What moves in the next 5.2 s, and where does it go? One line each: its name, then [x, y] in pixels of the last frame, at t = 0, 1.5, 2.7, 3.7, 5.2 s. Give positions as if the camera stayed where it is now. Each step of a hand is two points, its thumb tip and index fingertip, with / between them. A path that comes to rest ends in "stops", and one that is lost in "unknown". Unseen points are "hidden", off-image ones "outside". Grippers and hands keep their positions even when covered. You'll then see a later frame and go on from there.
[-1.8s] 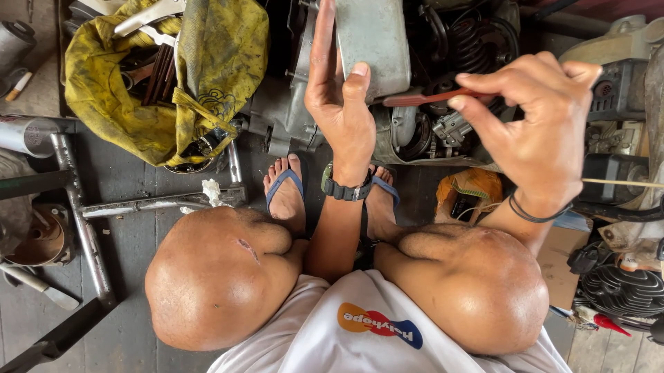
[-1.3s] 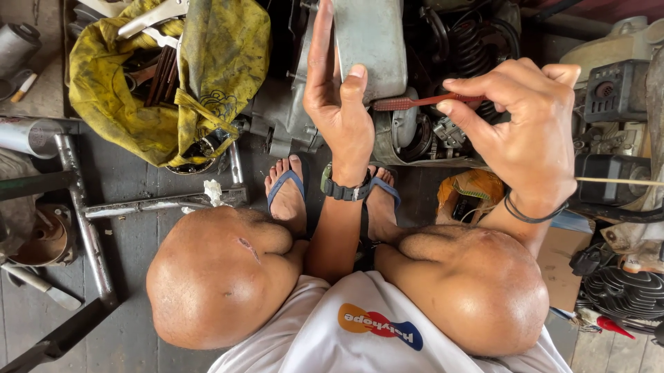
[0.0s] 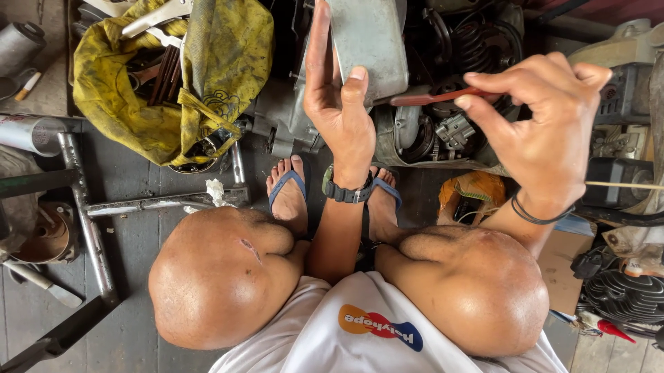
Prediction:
gray metal engine cover: [369, 44] [413, 47] [358, 59] [374, 49] [380, 44]
left hand: [365, 73]/[322, 18] [397, 66]/[366, 24] [333, 60]/[310, 25] [364, 69]/[326, 24] [374, 69]/[337, 16]

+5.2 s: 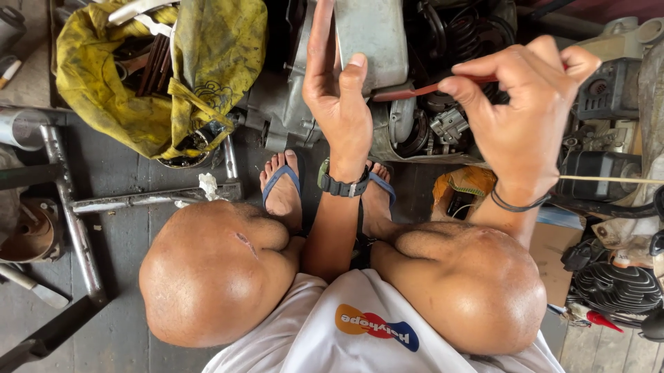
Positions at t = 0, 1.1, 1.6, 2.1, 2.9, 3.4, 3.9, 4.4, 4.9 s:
gray metal engine cover: [371, 35] [369, 8] [370, 4] [375, 16] [373, 27] [364, 27] [311, 18] [318, 21] [321, 23]
red toothbrush: [432, 88] [445, 78] [456, 74] [459, 76] [439, 91] [458, 84] [437, 93] [418, 94] [411, 105]
left hand: [366, 61]/[328, 6] [366, 55]/outside [370, 52]/outside [372, 55]/outside [371, 63]/[332, 3] [364, 63]/[319, 4] [333, 63]/[259, 25] [349, 64]/[264, 29] [348, 66]/[266, 28]
right hand: [427, 81]/[462, 78] [441, 71]/[471, 67] [444, 68]/[475, 66] [451, 67]/[486, 67] [438, 83]/[470, 79] [452, 76]/[481, 73] [448, 112]/[443, 84] [432, 118]/[415, 89] [432, 127]/[411, 98]

